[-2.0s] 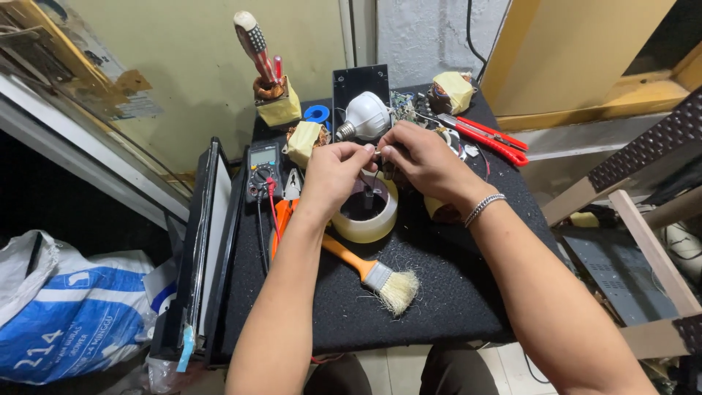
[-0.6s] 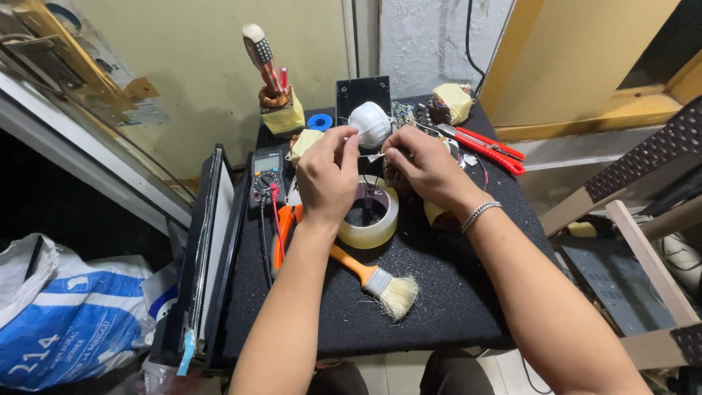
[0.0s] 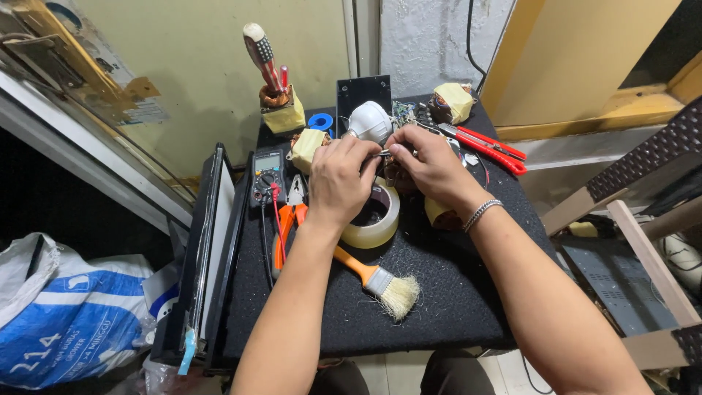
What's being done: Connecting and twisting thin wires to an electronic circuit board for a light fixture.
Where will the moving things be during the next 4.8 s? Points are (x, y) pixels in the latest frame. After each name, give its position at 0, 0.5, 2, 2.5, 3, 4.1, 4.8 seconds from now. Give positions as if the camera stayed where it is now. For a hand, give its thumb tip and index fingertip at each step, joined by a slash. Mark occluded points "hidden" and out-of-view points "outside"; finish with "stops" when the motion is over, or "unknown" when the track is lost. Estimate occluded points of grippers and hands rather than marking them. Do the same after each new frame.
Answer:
left hand: (380, 158)/(380, 151) (368, 155)/(373, 164) (367, 150)/(372, 151) (374, 153)/(379, 156) (368, 150)/(372, 154) (382, 147)/(386, 150) (378, 148)/(379, 150)
right hand: (391, 145)/(389, 147) (384, 156)/(388, 152) (392, 150)/(387, 149) (396, 142)/(395, 137) (399, 145)/(383, 133) (395, 141)/(391, 140) (395, 143)/(394, 144)

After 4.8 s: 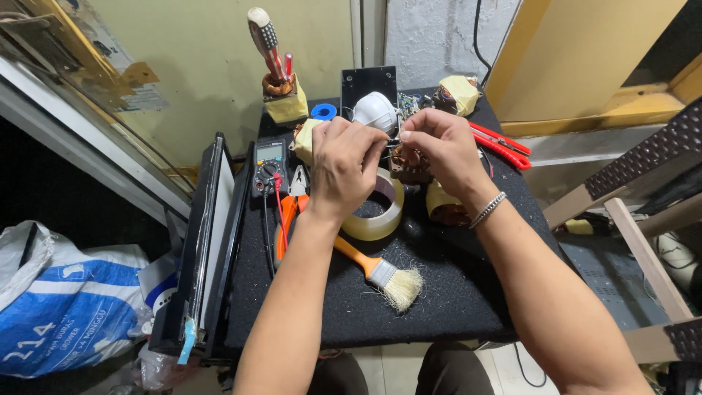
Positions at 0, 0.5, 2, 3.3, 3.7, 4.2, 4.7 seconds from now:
right hand: (401, 135)/(400, 136) (416, 131)/(416, 110) (408, 135)/(411, 121) (389, 153)/(385, 140) (403, 129)/(400, 131) (426, 110)/(424, 108) (434, 103)/(431, 101)

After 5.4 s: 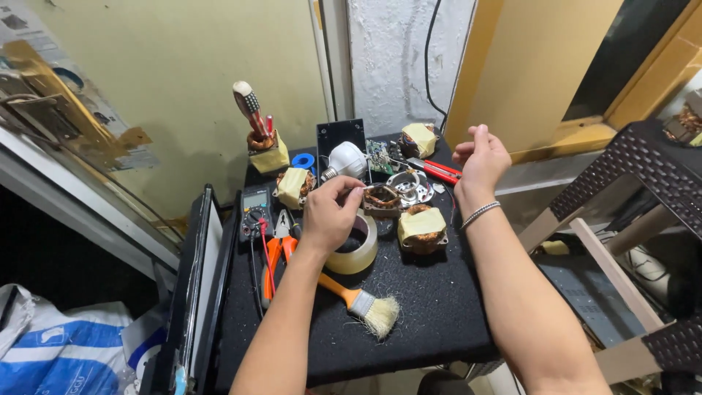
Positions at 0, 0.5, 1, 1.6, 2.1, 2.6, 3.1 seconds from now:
left hand: (359, 190)/(366, 187) (350, 186)/(355, 184) (357, 186)/(358, 185) (355, 189)/(354, 187) (354, 188)/(354, 188) (347, 183)/(352, 186) (354, 188)/(356, 203)
right hand: (485, 126)/(472, 130) (364, 190)/(358, 180) (366, 189)/(364, 183) (366, 186)/(363, 183) (365, 186)/(364, 184) (368, 180)/(362, 172) (434, 171)/(438, 177)

